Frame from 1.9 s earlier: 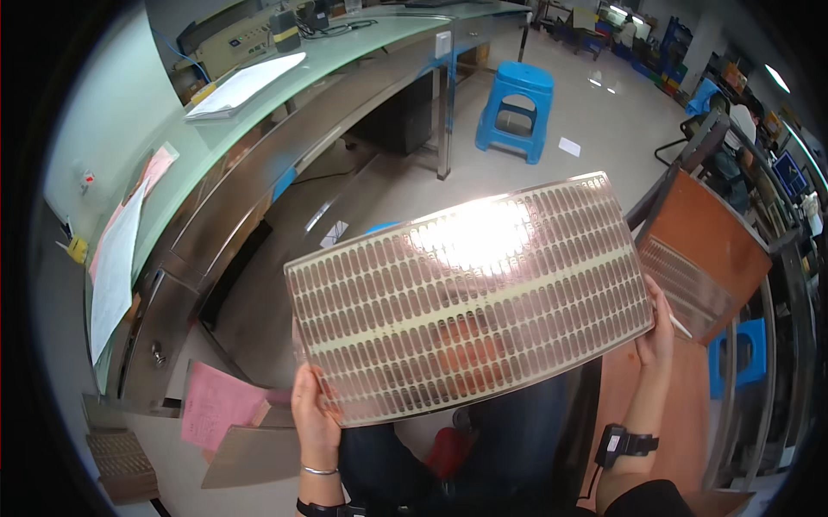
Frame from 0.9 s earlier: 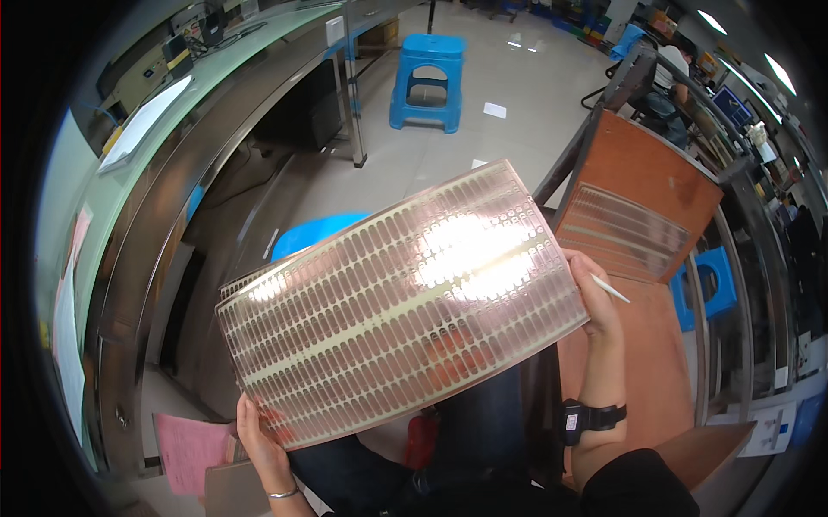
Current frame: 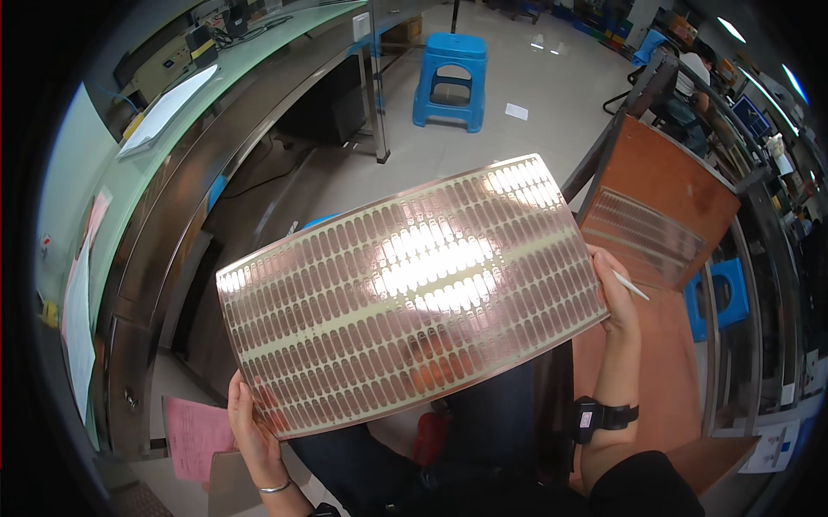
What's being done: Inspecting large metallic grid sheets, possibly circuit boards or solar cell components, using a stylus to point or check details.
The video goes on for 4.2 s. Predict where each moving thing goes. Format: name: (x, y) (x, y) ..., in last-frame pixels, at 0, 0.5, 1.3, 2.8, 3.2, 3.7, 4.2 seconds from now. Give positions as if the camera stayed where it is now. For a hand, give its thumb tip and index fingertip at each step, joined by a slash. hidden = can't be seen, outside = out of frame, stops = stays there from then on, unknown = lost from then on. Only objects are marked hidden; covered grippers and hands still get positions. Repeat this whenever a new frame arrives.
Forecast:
copper grid circuit sheet: (413, 296) (414, 291) (438, 286) (451, 332) (438, 330) (381, 304) (365, 281)
white stylus: (629, 284) (629, 290) (625, 294) hidden hidden hidden (567, 294)
left hand: (240, 383)/(247, 364) (236, 379)/(244, 366) (240, 377)/(248, 370) (256, 375)/(246, 361) (260, 379)/(262, 354) (219, 368)/(245, 328) (320, 372)/(316, 336)
right hand: (598, 253)/(578, 247) (602, 255)/(583, 248) (596, 261)/(578, 255) (617, 244)/(606, 236) (607, 251)/(586, 247) (585, 253)/(559, 245) (555, 272)/(510, 269)

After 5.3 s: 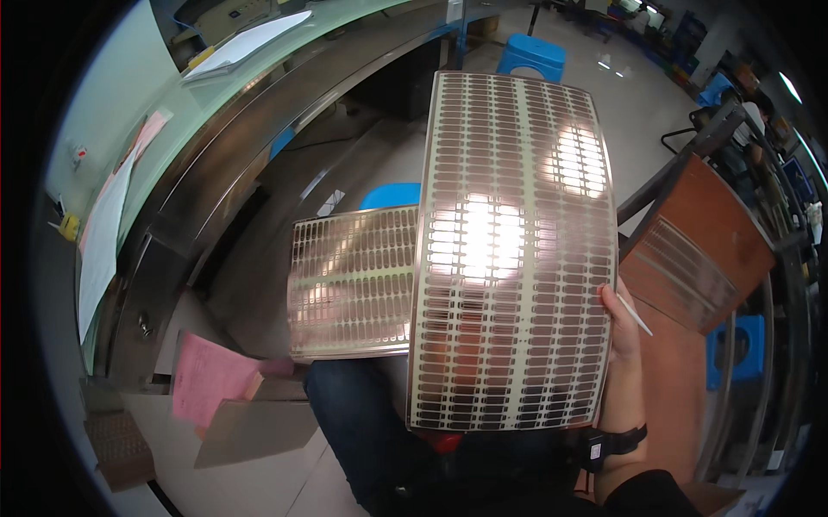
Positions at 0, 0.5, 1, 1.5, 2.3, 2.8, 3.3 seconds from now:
copper grid circuit sheet: (525, 246) (531, 251) (531, 257) (531, 261) (530, 264) stops
white stylus: (634, 314) (637, 318) (638, 325) stops

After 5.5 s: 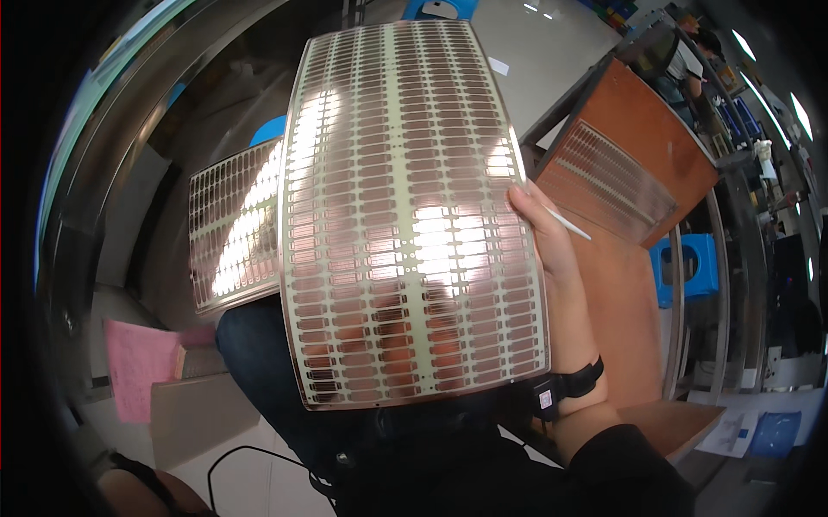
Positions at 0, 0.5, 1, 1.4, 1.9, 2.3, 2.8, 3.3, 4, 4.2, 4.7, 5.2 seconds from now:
copper grid circuit sheet: (408, 213) (413, 217) (432, 193) (427, 125) (395, 200) (410, 229) (453, 215) (566, 124) (602, 238) (611, 183) (618, 180) (618, 180)
copper grid circuit sheet: (246, 220) (246, 220) (246, 220) (246, 220) (246, 220) (246, 220) (246, 220) (246, 220) (355, 189) (340, 202) (330, 185) (355, 167)
white stylus: (567, 224) (554, 223) (570, 231) (521, 250) (617, 231) (609, 215) (603, 239) (595, 265) (526, 226) (508, 217) (468, 198) (588, 214)
right hand: (515, 189)/(490, 167) (505, 193)/(483, 178) (528, 197)/(508, 177) (489, 215)/(478, 190) (588, 194)/(567, 181) (597, 184)/(594, 178) (589, 209)/(572, 181) (583, 225)/(583, 202) (628, 252)/(637, 253) (634, 199)/(633, 200) (459, 190)/(456, 163) (557, 184)/(541, 176)

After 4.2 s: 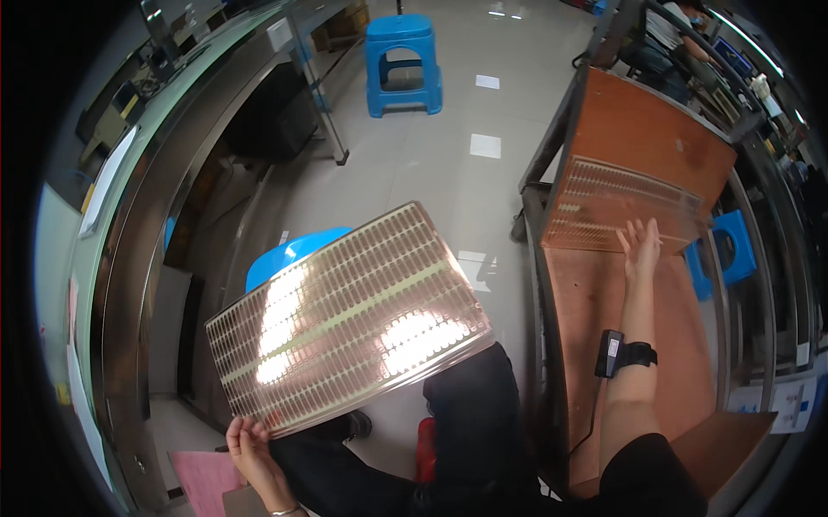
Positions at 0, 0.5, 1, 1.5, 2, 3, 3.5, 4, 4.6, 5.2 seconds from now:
copper grid circuit sheet: (621, 215) (625, 239) stops
copper grid circuit sheet: (347, 318) (319, 332) (301, 375) (257, 366) (304, 423) (315, 419) (289, 389) (316, 440) (347, 416) (391, 398)
white stylus: (505, 317) (464, 297) (596, 281) (568, 349) (536, 331) (529, 352) (553, 368) (620, 310) (622, 315) (622, 334)
left hand: (243, 428)/(241, 417) (237, 423)/(236, 414) (197, 426)/(200, 398) (293, 422)/(279, 381) (275, 417)/(290, 393) (262, 417)/(282, 394) (297, 440)/(301, 409) (244, 441)/(249, 432) (256, 438)/(255, 428) (250, 437)/(251, 426)
right hand: (651, 223)/(650, 220) (453, 289)/(442, 263) (556, 256)/(538, 248) (524, 315)/(499, 315) (474, 317)/(451, 299) (464, 337)/(435, 306) (518, 318)/(479, 288) (583, 269)/(560, 248) (581, 274)/(569, 256) (590, 290)/(577, 269)

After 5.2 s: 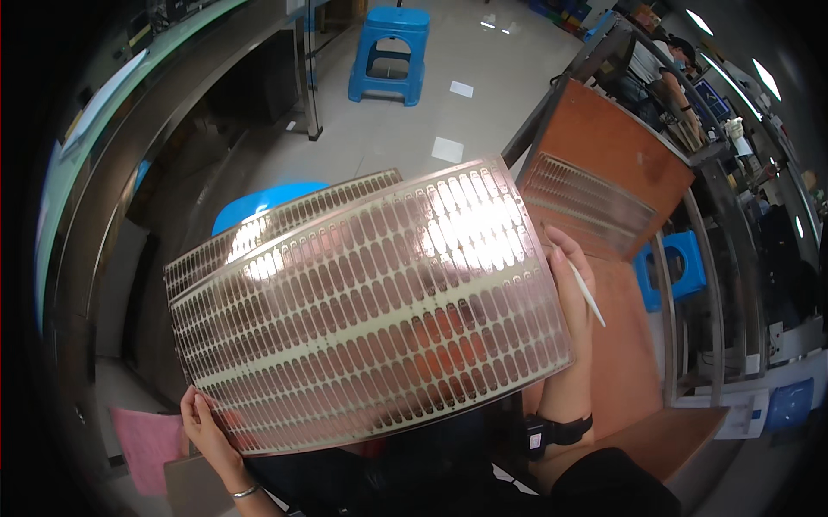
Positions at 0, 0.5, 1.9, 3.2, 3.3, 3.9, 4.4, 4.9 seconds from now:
copper grid circuit sheet: (369, 326) (350, 332) (323, 275) (371, 282) (367, 280) (358, 288) (342, 295) (311, 292)
white stylus: (586, 293) (584, 299) (516, 285) (610, 290) (608, 288) (604, 290) (602, 296) (582, 297)
left hand: (196, 396)/(197, 385) (171, 406)/(173, 395) (255, 392)/(265, 363) (224, 393)/(251, 368) (218, 395)/(246, 370) (192, 416)/(228, 381) (192, 412)/(216, 403) (133, 399)/(148, 370)
right hand: (558, 250)/(545, 234) (554, 268)/(547, 241) (481, 260)/(453, 244) (586, 251)/(579, 244) (584, 251)/(575, 241) (584, 251)/(571, 232) (581, 253)/(567, 232) (546, 268)/(527, 254)

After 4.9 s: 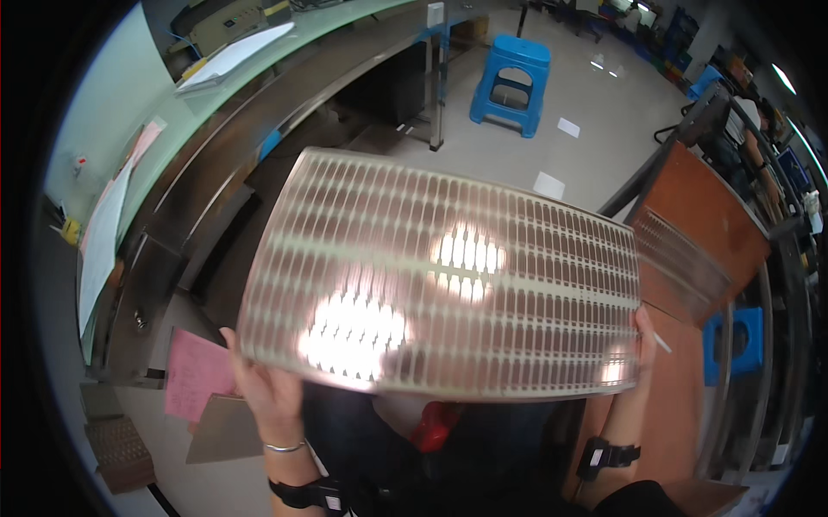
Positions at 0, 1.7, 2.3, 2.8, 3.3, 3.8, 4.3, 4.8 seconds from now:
copper grid circuit sheet: (453, 278) (505, 275) (493, 277) (490, 238) (449, 304) (455, 319) (474, 348) (416, 338)
white stylus: (660, 341) (621, 316) (614, 317) (570, 345) (680, 323) (668, 339) (656, 332) (647, 326)
left hand: (226, 323)/(256, 302) (387, 364)/(407, 367) (371, 358)/(393, 361) (397, 364)/(398, 340) (275, 358)/(288, 347) (258, 363)/(271, 352) (248, 355)/(250, 342) (241, 354)/(255, 324)
right hand: (637, 310)/(624, 295) (594, 291)/(579, 266) (585, 292)/(568, 265) (544, 314)/(538, 283) (669, 285)/(655, 267) (649, 307)/(633, 288) (662, 247)/(643, 234) (623, 297)/(605, 292)

